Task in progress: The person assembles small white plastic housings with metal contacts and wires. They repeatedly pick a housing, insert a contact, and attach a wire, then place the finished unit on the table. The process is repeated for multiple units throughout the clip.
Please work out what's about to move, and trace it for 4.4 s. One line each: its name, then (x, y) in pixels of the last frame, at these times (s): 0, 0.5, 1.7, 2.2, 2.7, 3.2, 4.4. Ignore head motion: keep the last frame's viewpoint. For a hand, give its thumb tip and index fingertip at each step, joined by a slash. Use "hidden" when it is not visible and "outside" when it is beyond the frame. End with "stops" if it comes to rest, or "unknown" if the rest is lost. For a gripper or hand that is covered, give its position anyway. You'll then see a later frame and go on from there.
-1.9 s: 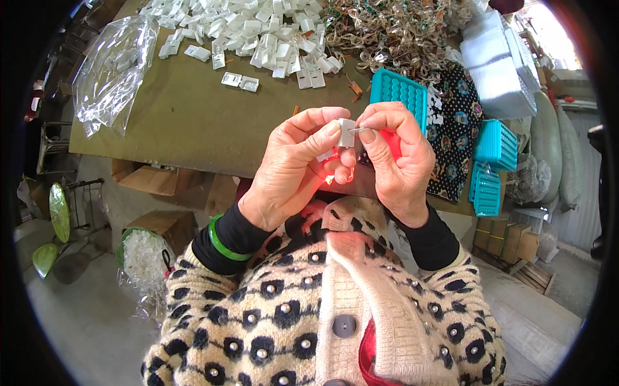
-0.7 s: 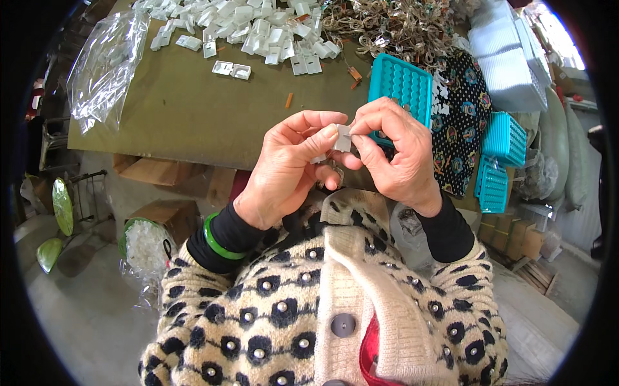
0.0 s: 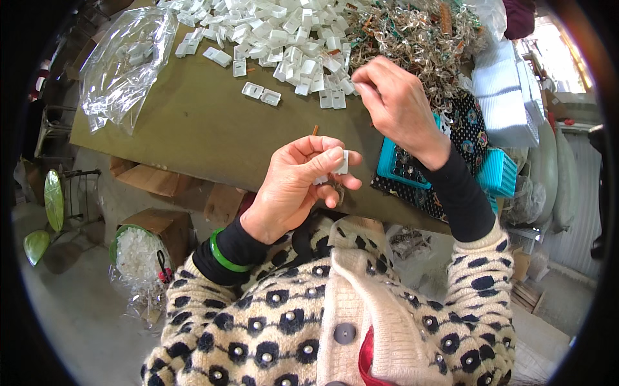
white plastic housing with wire: (339, 162) (333, 158) (340, 149) (346, 177) (338, 175) (281, 145) (332, 146)
white hinged plastic housing: (261, 94) (261, 94) (261, 94) (261, 94) (261, 94) (261, 94) (368, 127)
small metal contact board with wire: hidden (339, 40) (370, 147) (372, 151) (359, 148) (346, 149) (376, 140)
left hand: (334, 147)/(342, 147) (332, 145)/(342, 138) (369, 156)/(383, 133) (358, 151)/(361, 153) (344, 148)/(344, 154) (280, 120)/(287, 105) (364, 147)/(363, 118)
right hand: (361, 86)/(362, 84) (346, 42)/(349, 43) (378, 158)/(379, 146) (379, 161)/(384, 156) (373, 158)/(380, 163) (353, 155)/(349, 149) (386, 147)/(384, 140)

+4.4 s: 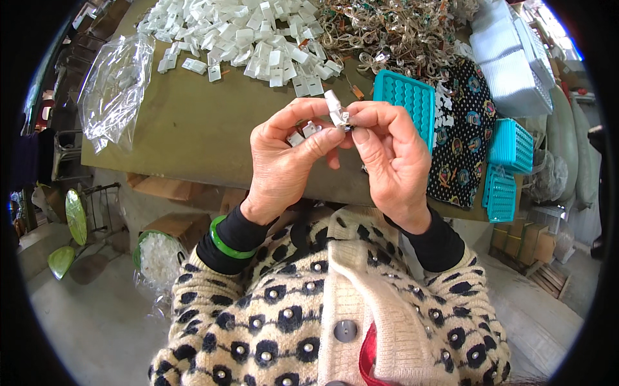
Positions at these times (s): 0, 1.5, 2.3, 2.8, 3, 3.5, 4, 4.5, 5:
white plastic housing with wire: (302, 134) (294, 136) (301, 154) (294, 147) (304, 159) (300, 159) (306, 154) (309, 163) (323, 159)
white hinged plastic housing: (336, 109) (325, 109) (312, 111) (322, 119) (319, 114) (307, 112) (335, 127) (324, 122) (342, 144)
small metal contact board with wire: (346, 122) (330, 117) (322, 119) (333, 125) (327, 122) (318, 121) (327, 130) (335, 139) (339, 151)
left hand: (336, 130)/(333, 100) (331, 131)/(324, 117) (316, 122)/(314, 107) (323, 129)/(304, 103) (319, 128)/(317, 110) (308, 123)/(305, 102) (330, 144)/(333, 128) (316, 133)/(323, 125) (341, 159)/(345, 142)
right hand: (359, 128)/(356, 120) (355, 136)/(348, 130) (338, 132)/(342, 125) (351, 130)/(355, 135) (347, 133)/(351, 137) (337, 138)/(335, 144) (336, 133)/(335, 133) (416, 123)/(419, 117) (411, 124)/(418, 126)

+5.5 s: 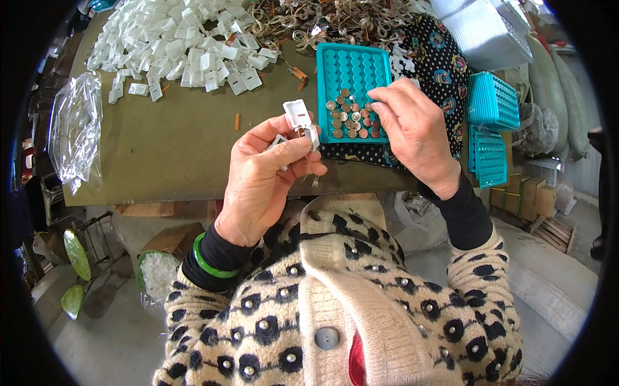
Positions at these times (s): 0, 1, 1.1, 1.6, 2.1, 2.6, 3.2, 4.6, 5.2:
white plastic housing with wire: (280, 144) (269, 149) (270, 150) (269, 151) (275, 154) (267, 138) (258, 145) (253, 143) hidden
white hinged plastic housing: (302, 124) (306, 121) (308, 122) (305, 132) (310, 105) (304, 106) (297, 118) (287, 131) (291, 150)
small metal contact board with wire: (303, 132) (307, 133) (308, 133) (305, 139) (312, 119) (305, 119) (294, 131) (283, 138) hidden
silver button battery: (368, 105) (325, 125) (320, 128) hidden hidden hidden hidden hidden hidden
silver button battery: hidden hidden hidden hidden (343, 99) (317, 109) (298, 130) hidden hidden
left hand: (304, 138)/(308, 119) (308, 143)/(306, 122) (308, 143)/(306, 122) (306, 145)/(303, 131) (293, 120)/(307, 98) (289, 123)/(300, 102) (281, 133)/(292, 119) (269, 134)/(273, 123) (283, 136)/(281, 137)
right hand: (380, 108)/(376, 98) (329, 133)/(319, 122) (328, 131)/(323, 121) (344, 120)/(341, 115) (354, 97)/(350, 87) (323, 109)/(325, 99) (309, 132)/(306, 125) (293, 144)/(278, 122) (284, 152)/(278, 125)

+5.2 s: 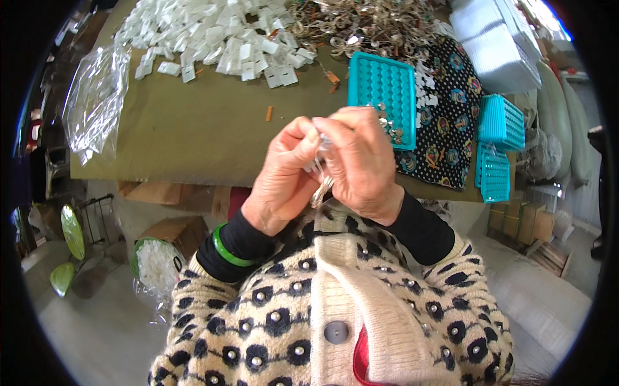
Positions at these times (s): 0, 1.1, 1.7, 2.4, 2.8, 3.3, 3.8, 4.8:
white plastic housing with wire: hidden (307, 140) (294, 143) (287, 143) (287, 143) (294, 153) (293, 137) (285, 143)
white hinged plastic housing: (323, 145) (332, 135) (327, 138) (318, 140) (319, 140) (321, 131) (326, 136) (319, 143)
small white plastic pull tab: hidden (431, 117) (336, 133) (319, 136) (325, 134) (331, 131) hidden hidden
left hand: (317, 131)/(313, 133) (321, 132)/(331, 112) (312, 129)/(328, 116) (307, 129)/(319, 123) (312, 131)/(320, 125) (308, 121)/(320, 119) (319, 126)/(324, 125) (304, 125)/(318, 129)
right hand: (316, 146)/(317, 120) (436, 119)/(434, 115) (352, 138)/(347, 135) (331, 141)/(325, 129) (334, 139)/(330, 135) (345, 128)/(342, 118) (340, 132)/(341, 131) (337, 131)/(335, 128)

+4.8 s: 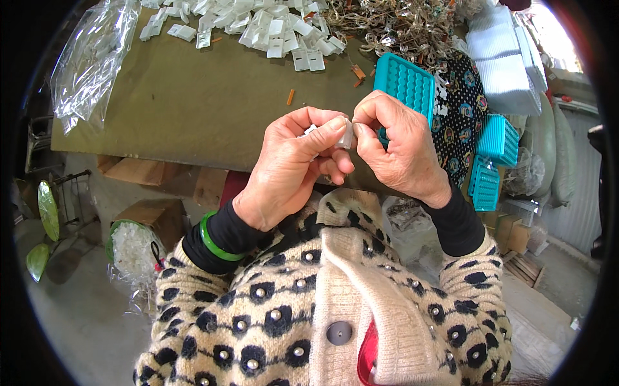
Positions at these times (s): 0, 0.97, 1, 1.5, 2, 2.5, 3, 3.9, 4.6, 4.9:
white plastic housing with wire: (310, 130) (309, 127) (308, 129) (266, 127) hidden hidden hidden hidden hidden hidden
white hinged plastic housing: (345, 135) (342, 132) (342, 133) (305, 125) hidden hidden hidden hidden hidden hidden
small metal contact board with wire: hidden hidden hidden hidden hidden (350, 48) (338, 66) (355, 93) (352, 111) (350, 123)
left hand: (336, 115)/(345, 121) (335, 114)/(342, 122) (336, 116)/(342, 123) (305, 106)/(311, 98) (101, 27)/(92, 16) (332, 77)/(334, 62) (326, 72)/(331, 62) (342, 98)/(335, 78) (331, 95)/(334, 118) (331, 110)/(334, 129)
right hand: (363, 126)/(364, 123) (352, 130)/(359, 127) (352, 132)/(358, 129) (354, 77)/(364, 73) (363, 52)/(369, 55) (371, 39)/(357, 33) (350, 73)/(341, 57) (360, 109)/(373, 98) (362, 122)/(368, 114) (360, 132)/(364, 127)

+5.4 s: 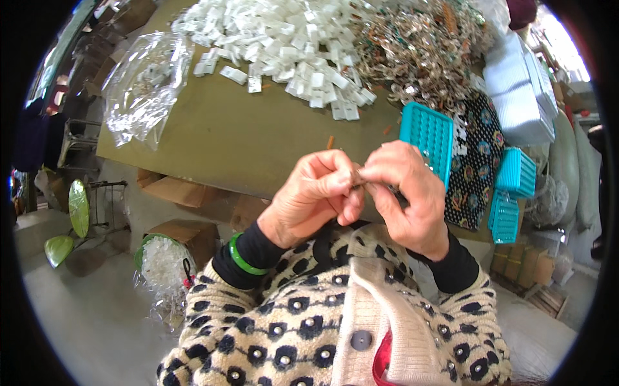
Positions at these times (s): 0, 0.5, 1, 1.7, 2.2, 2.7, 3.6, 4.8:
white hinged plastic housing: (233, 74) (232, 80) (232, 85) (378, 143) (375, 146) (358, 137) (342, 142) (348, 144)
small metal contact board with wire: (357, 179) (363, 171) (364, 168) (391, 154) (379, 157) (367, 153) (348, 148) (354, 151)
left hand: (344, 174)/(345, 181) (247, 73)/(240, 67) (226, 92)/(227, 82) (365, 163)/(370, 140) (365, 167)/(365, 142) (358, 156)/(351, 143) (341, 150)/(340, 148) (345, 151)/(344, 129)
right hand: (371, 182)/(370, 173) (370, 180)/(371, 172) (374, 177)/(374, 169) (401, 162)/(402, 161) (388, 161)/(384, 160) (375, 168)/(380, 160) (360, 162)/(366, 166) (363, 165)/(369, 169)

